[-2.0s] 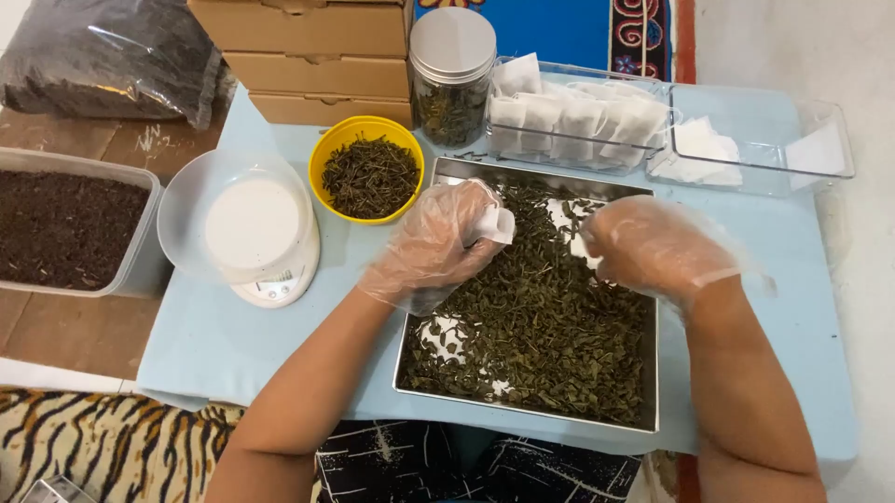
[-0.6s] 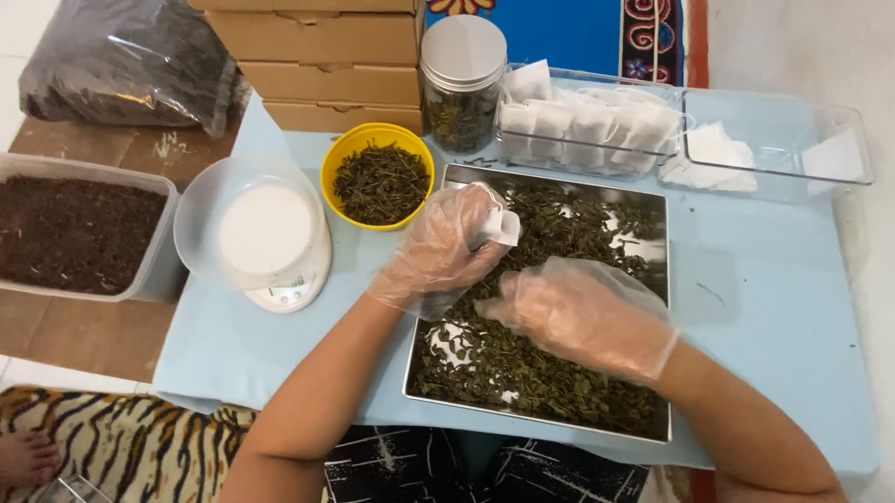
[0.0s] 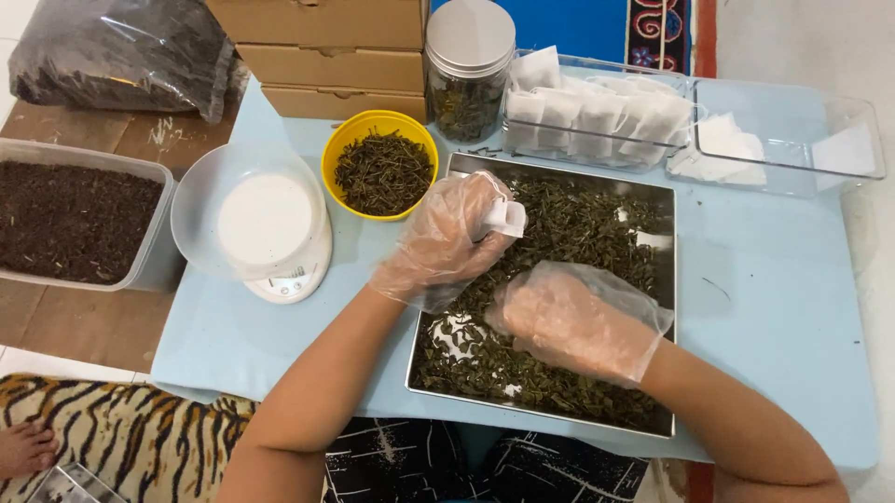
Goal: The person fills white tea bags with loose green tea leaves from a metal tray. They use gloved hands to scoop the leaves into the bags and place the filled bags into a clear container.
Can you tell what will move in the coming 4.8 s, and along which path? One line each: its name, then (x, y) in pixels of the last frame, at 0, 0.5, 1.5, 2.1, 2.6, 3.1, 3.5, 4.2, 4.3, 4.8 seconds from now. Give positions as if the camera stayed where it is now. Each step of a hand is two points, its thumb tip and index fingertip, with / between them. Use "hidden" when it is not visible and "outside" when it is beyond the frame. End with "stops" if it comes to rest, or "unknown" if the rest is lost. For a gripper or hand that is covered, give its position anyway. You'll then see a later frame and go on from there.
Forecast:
white tea bag: (506, 218) (509, 219) (503, 213) (513, 221) (511, 223) (509, 223) (511, 229) (510, 234) (512, 234) (524, 233)
left hand: (513, 219)/(506, 210) (511, 223)/(505, 213) (502, 228)/(505, 201) (512, 224)/(508, 216) (514, 222)/(515, 213) (510, 227)/(515, 208) (508, 233)/(518, 217) (518, 234)/(513, 223) (512, 240)/(514, 227) (521, 247)/(522, 231)
right hand: (540, 305)/(516, 290) (527, 289)/(539, 291) (576, 229)/(559, 208) (567, 223)/(571, 219) (535, 214)/(542, 206) (544, 253)/(540, 249) (534, 227)/(556, 226) (560, 199)/(572, 206) (579, 196)/(588, 205) (521, 103)/(497, 81)

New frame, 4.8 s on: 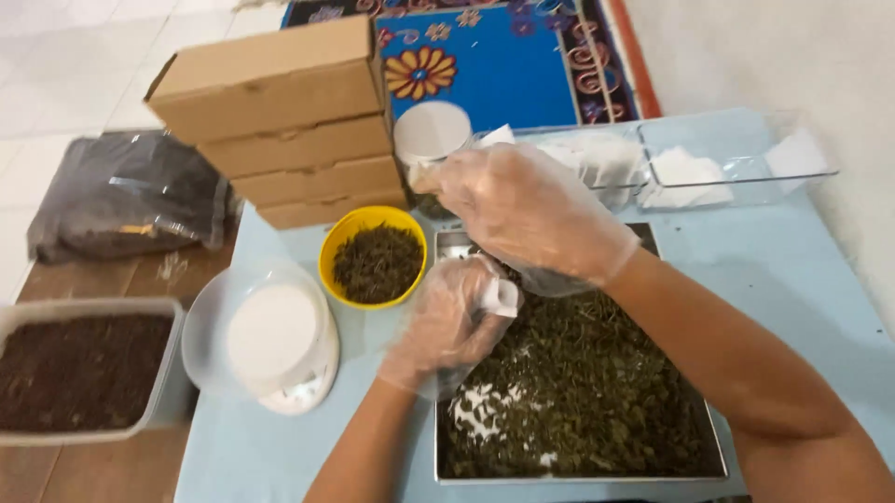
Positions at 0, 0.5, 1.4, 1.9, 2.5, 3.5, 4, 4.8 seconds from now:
white tea bag: (499, 296) (490, 287) stops
left hand: (499, 309)/(497, 294) (494, 295)/(491, 280) (492, 305)/(489, 300) (490, 305)/(488, 296) (487, 296)/(486, 284) (485, 306)/(491, 299) (495, 297)/(495, 284) (495, 294)/(494, 286)
right hand: (470, 189)/(445, 176) (562, 287)/(556, 282) (529, 282)/(527, 278) (511, 282)/(510, 283) (550, 309)/(549, 304) (543, 290)/(538, 280) (586, 310)/(568, 310) (587, 262)/(590, 267)

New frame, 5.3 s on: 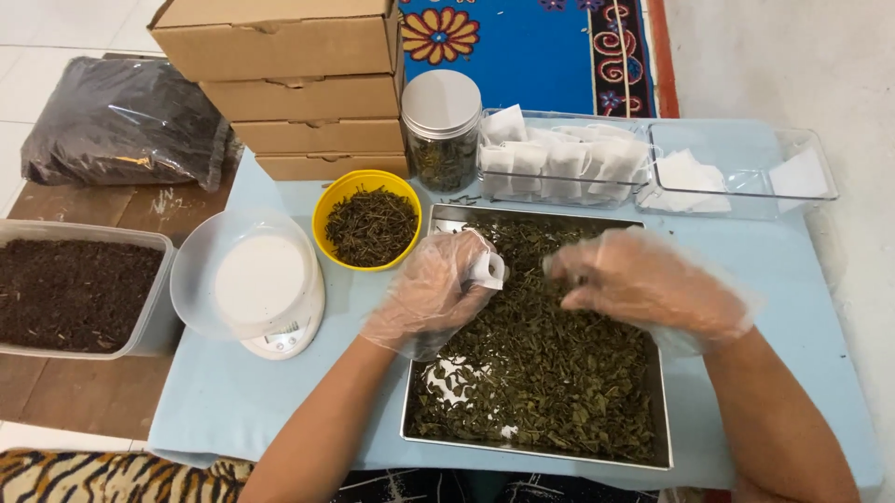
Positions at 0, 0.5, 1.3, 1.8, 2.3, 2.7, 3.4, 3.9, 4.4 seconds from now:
white tea bag: (488, 270) (492, 274) (478, 272) (479, 282) (482, 275) (487, 276) (488, 282) (482, 280) (479, 300)
left hand: (492, 274)/(495, 265) (494, 281)/(494, 272) (481, 275)/(482, 272) (492, 278)/(490, 270) (489, 274)/(494, 264) (493, 277)/(496, 264) (495, 291)/(498, 270) (494, 282)/(493, 268) (509, 285)/(495, 277)
right hand: (559, 297)/(560, 285) (543, 262)/(550, 253) (537, 263)/(545, 263) (509, 282)/(502, 274) (540, 280)/(544, 275) (541, 283)/(550, 289) (516, 279)/(517, 277) (511, 291)/(515, 267) (529, 305)/(532, 298)

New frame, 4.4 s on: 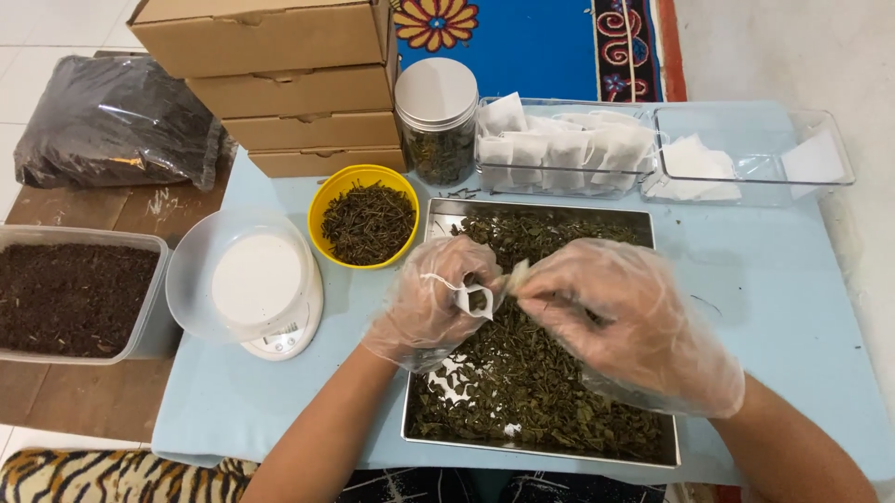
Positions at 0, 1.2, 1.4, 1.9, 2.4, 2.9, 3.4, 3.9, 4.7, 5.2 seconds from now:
white tea bag: (475, 299) (493, 263) (504, 272) (503, 288) (501, 250) (501, 247) (503, 252) (521, 273) (510, 260) (515, 263)
left hand: (507, 282)/(491, 275) (501, 283)/(509, 252) (505, 273)/(504, 260) (504, 276)/(505, 275) (507, 268)/(508, 247) (495, 261)/(498, 239) (504, 262)/(504, 246) (517, 280)/(516, 265) (515, 276)/(514, 244) (514, 269)/(508, 248)
right hand: (527, 304)/(530, 298) (531, 260)/(527, 252) (519, 276)/(517, 256) (526, 280)/(518, 278) (543, 249)/(546, 247) (549, 263)/(548, 250) (571, 259)/(564, 261) (550, 272)/(550, 261) (569, 308)/(571, 290) (572, 256)/(573, 256)

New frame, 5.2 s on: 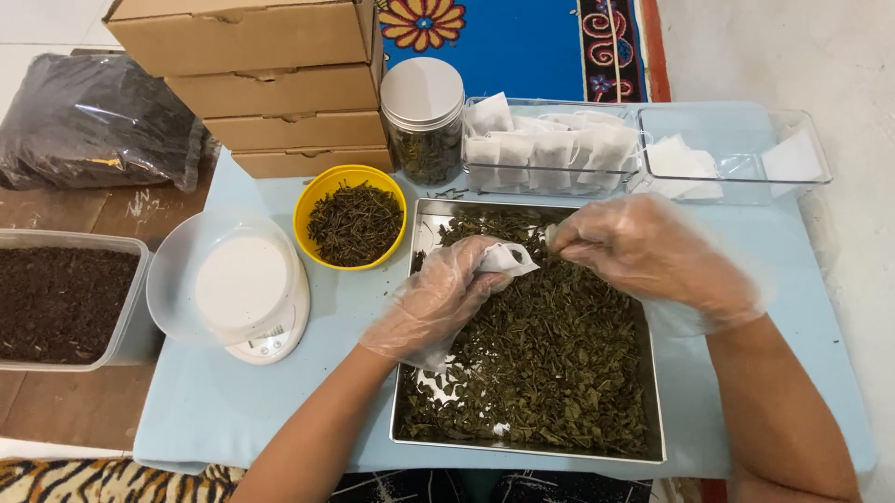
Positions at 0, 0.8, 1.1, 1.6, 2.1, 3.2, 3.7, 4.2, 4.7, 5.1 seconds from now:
white tea bag: (506, 260) (510, 266) (497, 266) (503, 259) (507, 265) (499, 286) (493, 258) (492, 260) (500, 270) (504, 273)
left hand: (506, 265)/(499, 245) (509, 281)/(512, 264) (509, 277)/(512, 253) (513, 268)/(503, 246) (511, 279)/(500, 255) (498, 261)/(504, 271) (510, 277)/(506, 255) (518, 278)/(500, 250) (515, 286)/(508, 263) (512, 293)/(507, 265)
right hand: (562, 253)/(563, 252) (545, 256)/(541, 260) (550, 265)/(547, 275) (560, 281)/(563, 279) (544, 261)/(546, 253) (522, 279)/(534, 290) (529, 259)/(539, 265) (578, 278)/(572, 273) (565, 261)/(567, 258) (555, 260)/(557, 259)

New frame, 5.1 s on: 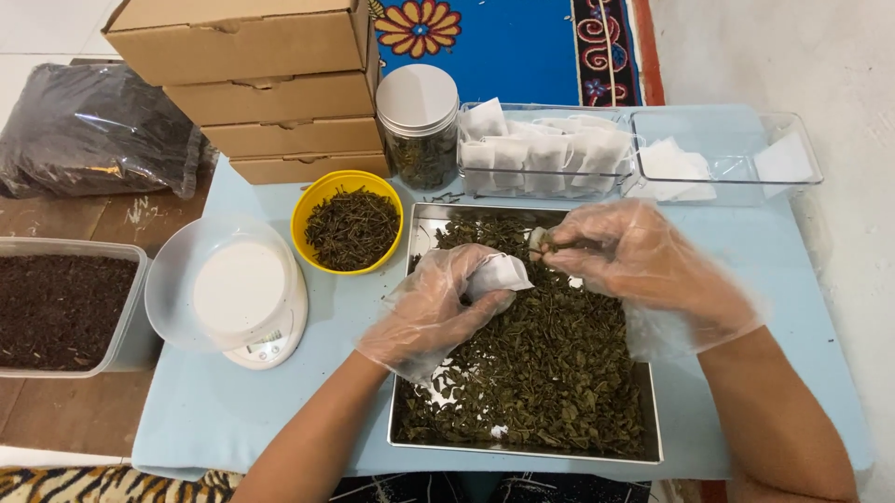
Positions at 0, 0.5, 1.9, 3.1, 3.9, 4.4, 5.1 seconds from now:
white tea bag: (499, 275) (499, 273) (496, 281) (498, 278) (467, 248) (471, 250) (474, 254)
left hand: (508, 295)/(502, 267) (508, 289)/(505, 265) (502, 301)/(505, 285) (510, 299)/(508, 282) (497, 261)/(482, 247) stops
right hand: (550, 262)/(552, 261) (533, 267)/(530, 265) (532, 286)/(523, 281) (541, 247)/(537, 253) (531, 264)/(542, 276) (520, 291)/(536, 302) (574, 271)/(570, 272)

